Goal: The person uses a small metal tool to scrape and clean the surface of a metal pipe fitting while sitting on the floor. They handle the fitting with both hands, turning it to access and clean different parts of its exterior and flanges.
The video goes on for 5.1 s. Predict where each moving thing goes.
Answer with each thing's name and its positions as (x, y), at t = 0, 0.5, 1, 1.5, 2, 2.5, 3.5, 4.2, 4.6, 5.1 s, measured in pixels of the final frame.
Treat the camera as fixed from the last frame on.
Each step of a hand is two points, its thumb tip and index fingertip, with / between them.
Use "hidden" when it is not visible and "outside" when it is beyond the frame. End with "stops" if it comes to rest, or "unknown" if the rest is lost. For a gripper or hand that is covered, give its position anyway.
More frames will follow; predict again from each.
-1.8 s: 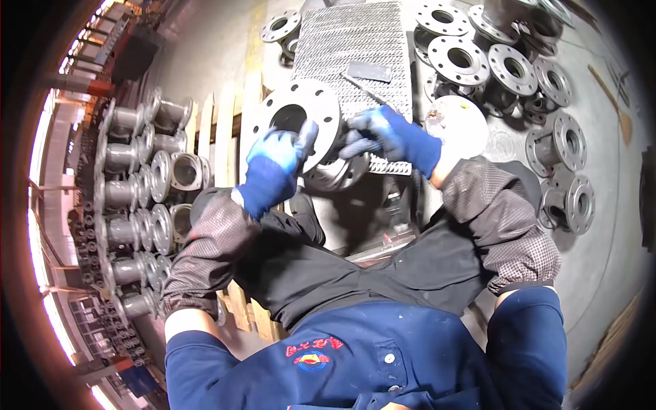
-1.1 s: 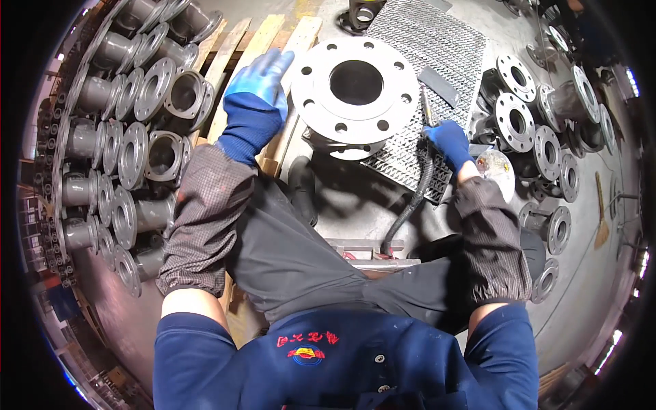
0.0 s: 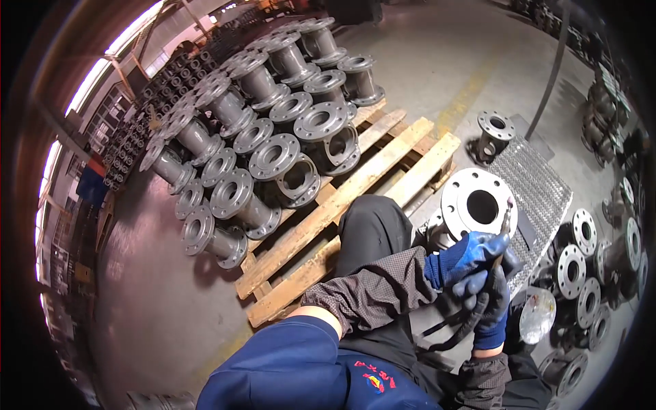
grey flanged metal pipe fitting: (474, 210) (473, 216) (474, 231) (490, 231) (514, 257) (516, 260) (514, 260) (508, 264) (509, 245) (470, 222)
pencil grinder with black hose: (499, 258) (538, 238) (519, 239) (529, 254) (552, 285) (548, 280) (545, 289) (514, 301) (557, 293) (522, 283)
thin flat metal scraper blade: hidden hidden hidden hidden hidden (552, 291) (556, 299) (529, 316) (577, 308) (544, 301)
left hand: (508, 233)/(512, 262) (461, 186)/(451, 194) (470, 206)/(461, 206) (498, 200)/(489, 200) (538, 232)/(529, 220) (544, 235)/(536, 224) (541, 236)/(536, 223) (523, 248)/(524, 229) (516, 211)/(512, 201) (430, 203)/(428, 208)
right hand: (498, 264)/(472, 285) (539, 241)/(527, 240) (514, 246)/(507, 255) (521, 270)/(521, 258) (549, 299)/(555, 284) (552, 296)/(551, 282) (558, 305)/(553, 294) (532, 321)/(525, 301) (557, 305)/(554, 294) (527, 300)/(510, 293)

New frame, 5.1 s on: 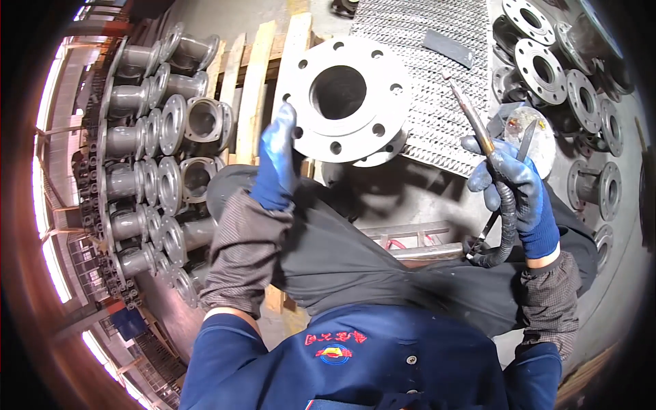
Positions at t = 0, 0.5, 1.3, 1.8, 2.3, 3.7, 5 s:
grey flanged metal pipe fitting: (344, 102) (354, 108) (391, 106) (415, 110) (364, 101) (355, 95) (355, 116)
pencil grinder with black hose: (479, 131) (430, 204) (541, 126) (510, 162) (492, 125) (472, 116) (472, 112)
thin flat metal scraper blade: (526, 143) (472, 201) (590, 170) (526, 191) (547, 156) hidden (460, 172)
left hand: (292, 115)/(301, 117) (442, 182)/(467, 184) (352, 69)/(361, 69) (381, 77)/(389, 56) (311, 93)/(301, 86) (355, 154)/(368, 81) (316, 121)/(304, 95)
right hand: (498, 154)/(470, 150) (449, 229)/(431, 251) (551, 162)/(542, 120) (542, 189)/(523, 157) (506, 163)/(486, 153) (466, 119)/(457, 121) (450, 132)/(435, 134)

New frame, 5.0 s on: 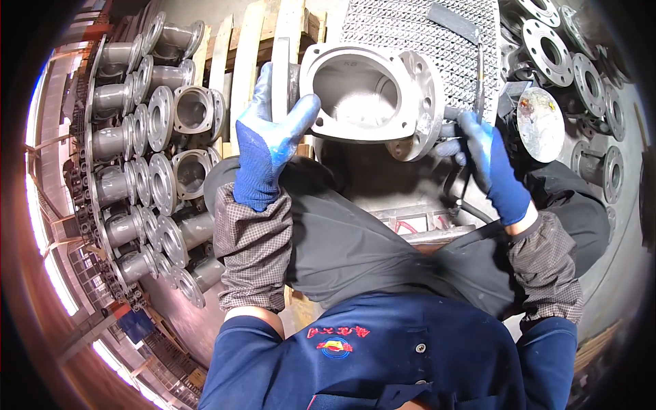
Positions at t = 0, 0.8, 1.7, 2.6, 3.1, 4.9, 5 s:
grey flanged metal pipe fitting: (359, 96) (371, 58) (368, 87) (371, 70) (390, 57) (397, 80) (399, 82)
pencil grinder with black hose: (480, 92) (480, 92) (476, 92) (400, 74) (346, 78) (520, 116) (519, 122)
thin flat metal scraper blade: (472, 154) (436, 163) (463, 147) (421, 93) (351, 102) (546, 118) (545, 123)
left hand: (317, 104)/(301, 76) (342, 51)/(295, 17) (304, 83)/(320, 56) (313, 46)/(327, 1) (329, 16)/outside (329, 59)/(321, 20) (332, 57)/(326, 16)
right hand: (461, 112)/(443, 114) (450, 82)/(430, 92) (462, 31)/(447, 49) (396, 89)/(393, 90) (352, 113)/(368, 100) (539, 138)/(533, 135) (538, 141)/(532, 135)

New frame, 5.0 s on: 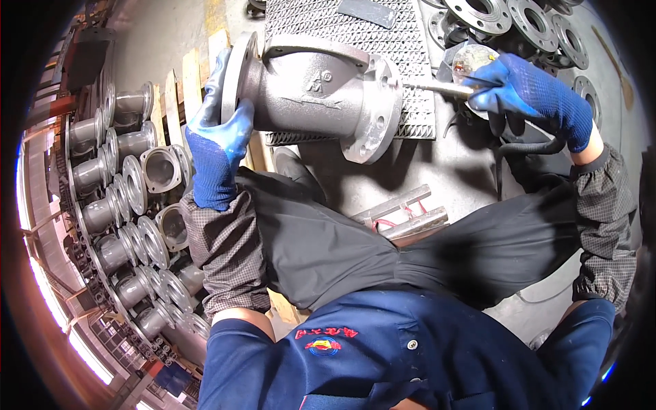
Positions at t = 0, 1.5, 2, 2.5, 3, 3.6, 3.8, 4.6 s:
grey flanged metal pipe fitting: (313, 97) (310, 87) (321, 73) (311, 92) (307, 102) stops
pencil grinder with black hose: (451, 90) (272, 156) (430, 84) (363, 60) stops
thin flat metal scraper blade: (480, 81) (291, 170) (357, 160) (420, 152) (358, 113) (339, 107) (340, 104) (334, 107)
left hand: (244, 99)/(228, 64) (262, 119)/(247, 75) (328, 114)/(259, 54) (291, 143)/(226, 92) (293, 165)/(227, 114) (295, 167)/(229, 118) stops
right hand: (475, 103)/(470, 98) (285, 187)/(297, 187) (414, 95)/(418, 106) (409, 167)/(387, 167) (379, 140)/(368, 114) (370, 137)/(351, 110) (372, 133)/(353, 105) (374, 136)/(347, 107)

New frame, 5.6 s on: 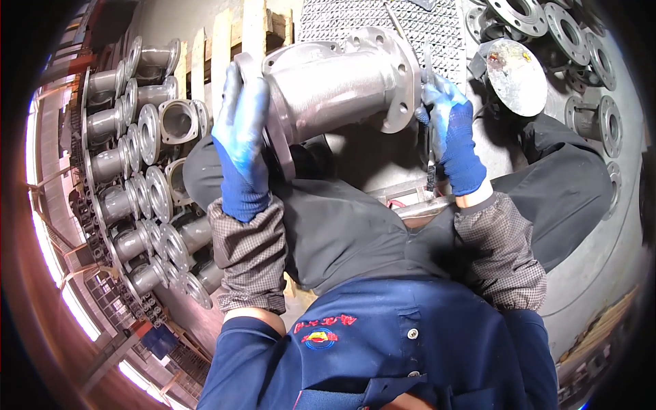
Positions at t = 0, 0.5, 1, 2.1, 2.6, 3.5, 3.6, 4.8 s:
grey flanged metal pipe fitting: (330, 90) (332, 61) (327, 84) (298, 78) (302, 82) (299, 84) (297, 86) (310, 74)
thin flat metal scraper blade: (429, 113) (418, 132) (420, 117) (414, 70) (505, 91) (507, 112) (506, 112) (355, 81)
left hand: (266, 103)/(252, 67) (300, 98)/(254, 36) (292, 81)/(244, 41) (242, 85)/(221, 61) (231, 96)/(228, 72) (231, 108)/(210, 72) (229, 110)/(207, 76) (260, 77)/(230, 49)
right hand: (427, 84)/(421, 71) (415, 79)/(410, 64) (418, 80)/(409, 67) (414, 71)/(400, 56) (511, 127)/(511, 99) (514, 134)/(513, 118) (514, 134)/(512, 119) (392, 111)/(373, 80)

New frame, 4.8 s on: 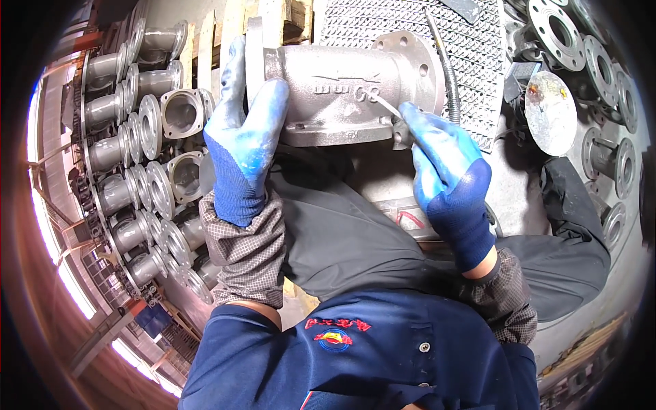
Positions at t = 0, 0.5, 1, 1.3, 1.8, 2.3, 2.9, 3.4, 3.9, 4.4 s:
thin flat metal scraper blade: (390, 107) (383, 103) (381, 102) (380, 103) (382, 107) (383, 102) (382, 102) (420, 93) (400, 51) (393, 55)
right hand: (424, 145)/(410, 110) (414, 139)/(404, 106) (412, 137)/(402, 107) (412, 138)/(402, 108) (421, 143)/(402, 112) (421, 139)/(404, 109) (421, 137)/(405, 108) (408, 105)/(425, 66) (373, 78)/(416, 28) (388, 79)/(412, 33)

